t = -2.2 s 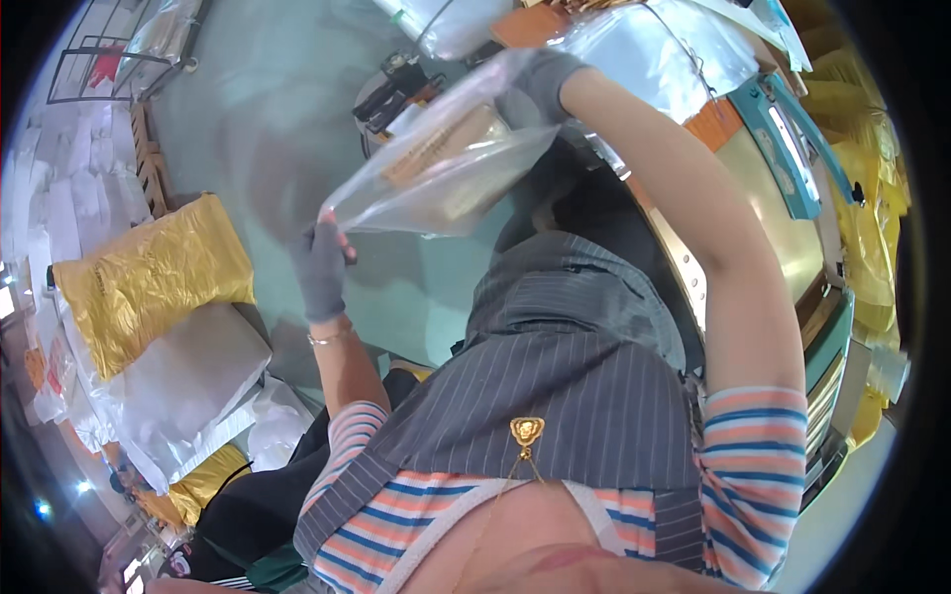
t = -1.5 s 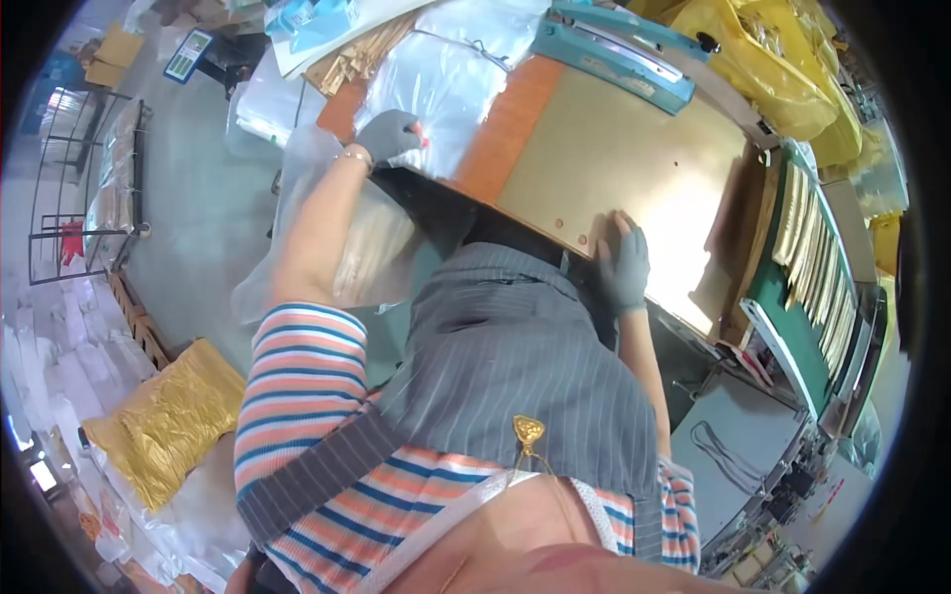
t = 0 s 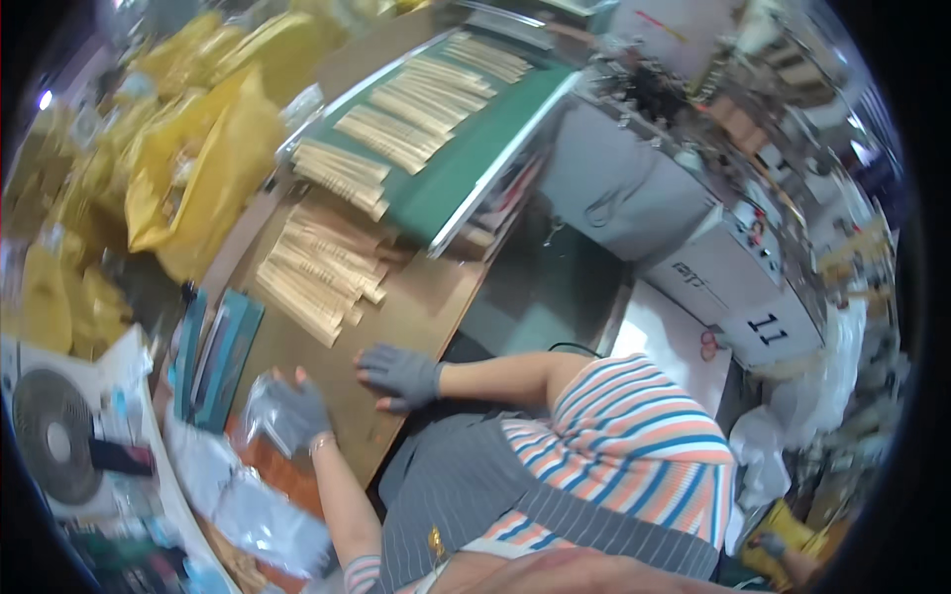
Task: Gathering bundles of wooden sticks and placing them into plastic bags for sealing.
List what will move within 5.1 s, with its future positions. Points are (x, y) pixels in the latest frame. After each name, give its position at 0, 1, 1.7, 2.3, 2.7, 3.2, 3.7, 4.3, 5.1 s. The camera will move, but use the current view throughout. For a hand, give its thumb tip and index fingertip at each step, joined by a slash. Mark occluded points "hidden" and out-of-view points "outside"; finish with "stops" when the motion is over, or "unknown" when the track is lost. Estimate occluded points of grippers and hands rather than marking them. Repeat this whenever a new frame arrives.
small clear plastic bag: (267, 413) (269, 405) (265, 413) (280, 341) (272, 349) (220, 414) (241, 437) (246, 415) (220, 416)
bundle of paper-wrapped wooden sticks: (324, 267) (324, 267) (324, 267) (288, 265) (281, 319) (227, 396) (267, 418) (304, 422) (295, 414)
left hand: (298, 374)/(272, 374) (296, 370)/(273, 368) (289, 377)/(275, 377) (291, 272)/(271, 294) (284, 290)/(288, 293) (309, 393)/(237, 354) (307, 399)/(272, 379) (291, 371)/(287, 388) (235, 375)/(237, 374)
right hand: (382, 406)/(361, 375) (380, 406)/(362, 374) (432, 92)/(458, 79) (295, 242)/(311, 196) (290, 290)/(303, 294) (299, 388)/(252, 331) (284, 393)/(270, 367) (279, 359)/(287, 352) (195, 302)/(205, 294)

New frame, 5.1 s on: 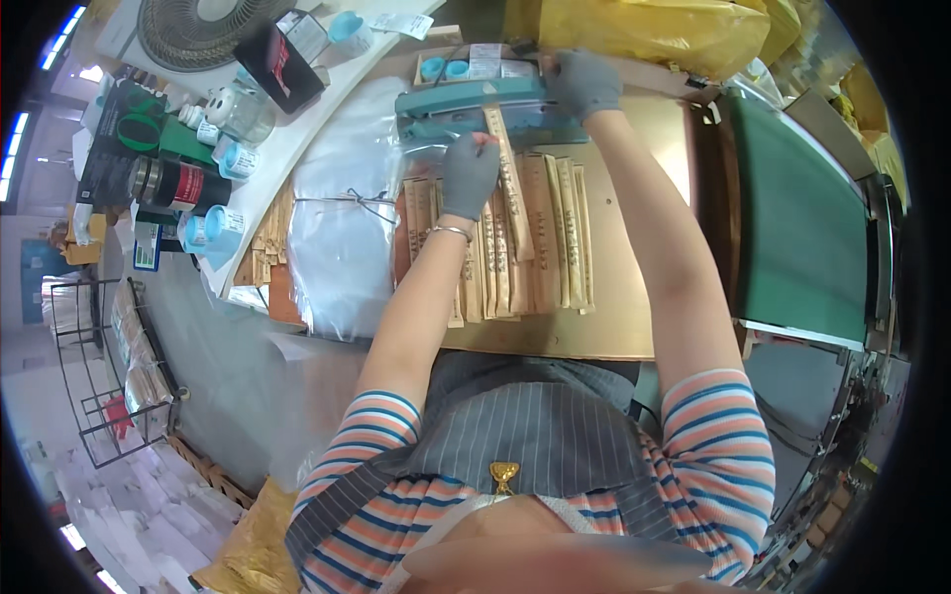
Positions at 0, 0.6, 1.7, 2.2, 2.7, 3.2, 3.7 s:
small clear plastic bag: (431, 146) (430, 153) hidden hidden hidden (425, 257) (423, 260)
bundle of paper-wrapped wooden sticks: (513, 238) (513, 238) (513, 238) (449, 254) (443, 214) (492, 326) (527, 387)
single paper-wrapped wooden stick: (508, 184) (510, 184) (471, 241) hidden hidden hidden hidden
teal heat sealer with lever: (487, 107) (484, 105) (484, 149) stops
left hand: (493, 141)/(491, 141) (498, 133)/(497, 150) (400, 200)/(387, 199) (426, 196)/(434, 190) (472, 237)/(441, 167) (510, 334)/(518, 267) (506, 296)/(525, 290)
right hand: (543, 56)/(554, 62) (550, 58)/(557, 65) (589, 187)/(610, 176) (440, 208)/(434, 208) (459, 232)/(458, 158) (467, 325)/(481, 218) (519, 268)/(488, 260)

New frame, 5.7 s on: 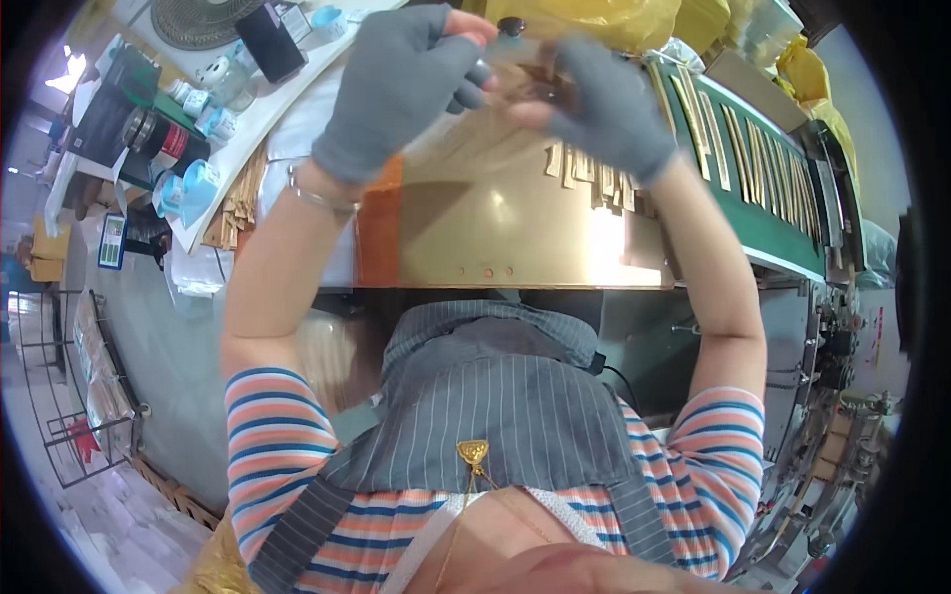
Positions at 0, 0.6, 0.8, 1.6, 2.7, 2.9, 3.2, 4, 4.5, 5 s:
small clear plastic bag: (475, 126) (476, 154) (467, 139) (432, 176) (426, 182) stops
bundle of paper-wrapped wooden sticks: (483, 131) (476, 159) (467, 142) (432, 181) stops
small clear plastic bag: hidden hidden hidden hidden (494, 205) (504, 148) (466, 127) (487, 92) (487, 130) (484, 168)
bundle of paper-wrapped wooden sticks: (597, 175) (597, 175) (597, 175) (597, 175) (597, 175) (597, 175) (597, 142) (546, 131) (550, 197) (534, 241)
left hand: (479, 48)/(486, 40) (471, 126)/(471, 126) (453, 109)/(456, 112) (411, 152)/(404, 151) (454, 166)/(475, 147) (456, 122)/(476, 99) (539, 125)/(522, 111) (571, 140)/(555, 93) (551, 236)/(547, 150) (541, 239)/(556, 190)
right hand: (546, 76)/(562, 46) (492, 4)/(511, 4) (493, 24)/(508, 27) (504, 225)/(522, 185) (534, 168)/(547, 161) (658, 119)/(677, 106) (651, 109)/(678, 111) (574, 125)/(570, 102) (552, 239)/(584, 135) (536, 188)/(564, 125)

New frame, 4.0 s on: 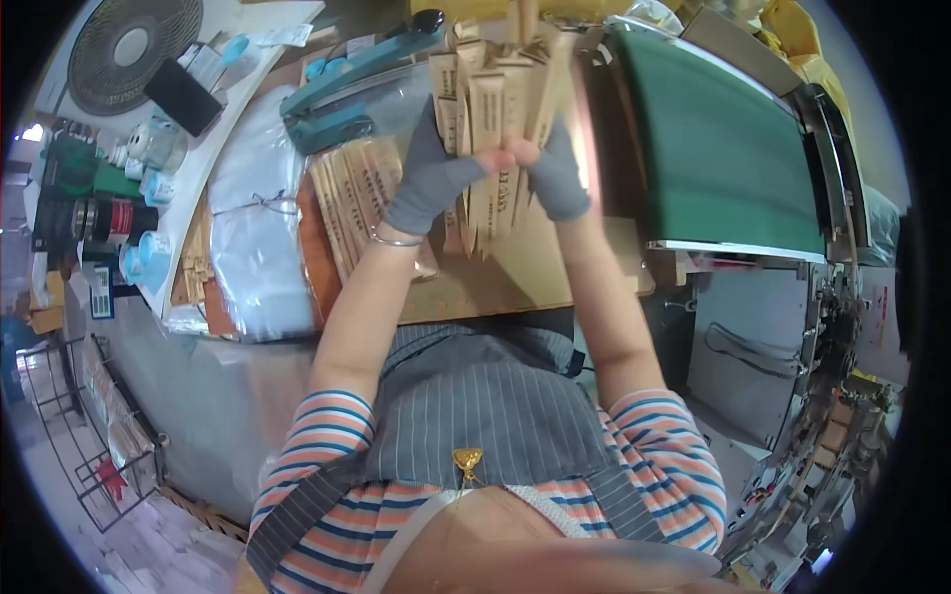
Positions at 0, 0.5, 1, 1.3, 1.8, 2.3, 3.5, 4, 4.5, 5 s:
small clear plastic bag: (361, 205) (361, 205) (361, 205) (361, 205) (361, 205) (361, 205) (361, 205) (361, 205) (361, 205) (295, 338)
bundle of paper-wrapped wooden sticks: (361, 208) (361, 208) (361, 208) (361, 208) (361, 208) (361, 208) (361, 208) (361, 208) (361, 208) (292, 340)
small clear plastic bag: (398, 116) (405, 162) (405, 212) (430, 215) (471, 221) (473, 164) (416, 183) (404, 166) (388, 173) (294, 297)
bundle of paper-wrapped wooden sticks: (490, 134) (499, 212) (484, 268) (492, 306) (491, 293) (477, 146) (431, 188) (420, 175) (400, 178) (329, 268)
left hand: (505, 158)/(485, 97) (494, 272)/(480, 172) (476, 285)/(493, 220) (447, 250)/(472, 231) (444, 314)/(430, 315) (414, 129)/(401, 124) (413, 164)/(406, 145) (386, 133)/(385, 133) (370, 147)/(364, 140) (256, 316)/(261, 293)
right hand: (509, 137)/(509, 102) (487, 287)/(517, 154) (449, 249)/(487, 149) (473, 226)/(434, 212) (513, 254)/(465, 237) (551, 148)/(556, 143) (428, 14)/(455, 12) (433, 35)/(445, 37) (429, 58)/(438, 55) (313, 301)/(302, 275)

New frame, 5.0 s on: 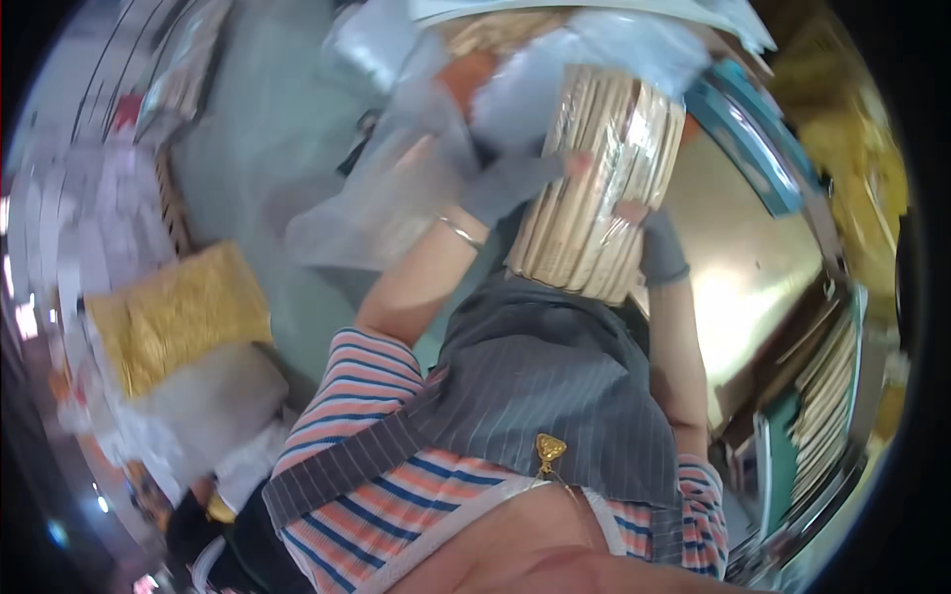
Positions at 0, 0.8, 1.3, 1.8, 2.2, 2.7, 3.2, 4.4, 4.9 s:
large clear plastic bag: (379, 193) (404, 213) (384, 205) (380, 211) (417, 179) stops
small clear plastic bag: (602, 178) (419, 208) (396, 180) (383, 172) hidden hidden hidden hidden hidden
bundle of paper-wrapped wooden sticks: (602, 181) (419, 208) (396, 180) (383, 172) hidden hidden hidden hidden hidden
bundle of paper-wrapped wooden sticks: (822, 416) (822, 416) (822, 416) (822, 416) (822, 416) (822, 416) (822, 416) (763, 265) (769, 293)
left hand: (565, 149)/(561, 134) (325, 228)/(341, 242) (286, 204)/(289, 227) (271, 216)/(266, 205) (515, 115)/(517, 101) (740, 252)/(748, 230) (740, 272)/(755, 258) (781, 262)/(767, 256) (731, 308)/(780, 252)
right hand: (625, 205)/(614, 171) (410, 230)/(398, 226) (439, 226)/(445, 209) (401, 202)/(405, 186) (719, 261)/(732, 253) (805, 326)/(832, 336) (815, 452)/(812, 481) (784, 265)/(777, 253) (745, 323)/(815, 273)

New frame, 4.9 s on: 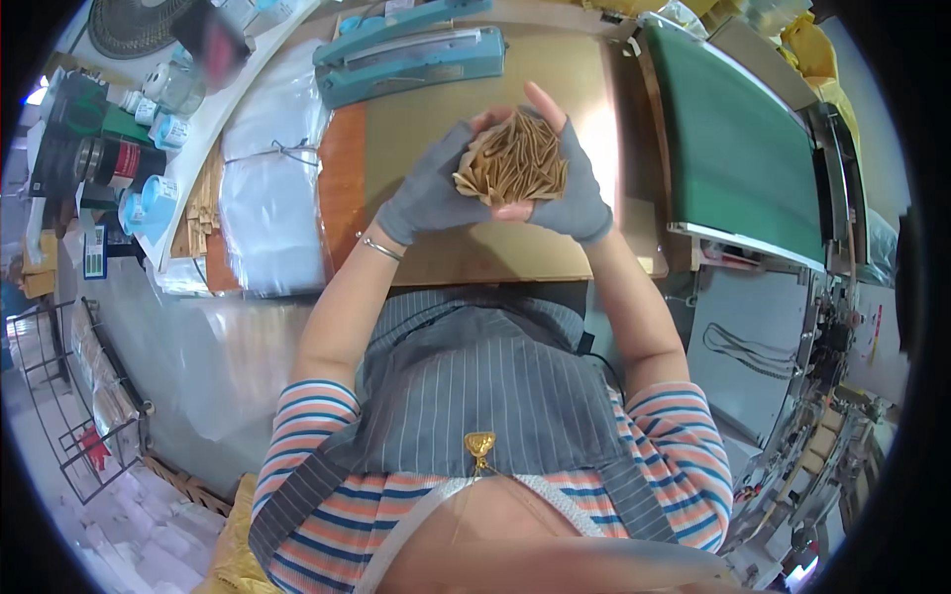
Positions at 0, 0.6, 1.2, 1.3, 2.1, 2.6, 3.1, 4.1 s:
bundle of paper-wrapped wooden sticks: (513, 160) (465, 279) (464, 287) (457, 285) (494, 280) (493, 124) (516, 144) (435, 132)
small clear plastic bag: hidden hidden (266, 205) (340, 173) (475, 245) (498, 124) (522, 134) (434, 125)
left hand: (509, 205)/(497, 110) (427, 223)/(463, 206) (261, 192)/(282, 199) (339, 164)/(357, 187) (489, 335)/(454, 334) (422, 119)/(408, 121) (459, 70)/(468, 65) (417, 96)/(422, 96)
right hand: (500, 223)/(531, 85) (434, 198)/(408, 193) (434, 188)/(402, 164) (416, 187)/(390, 165) (530, 297)/(484, 281) (595, 74)/(593, 66) (622, 73)/(620, 63) outside

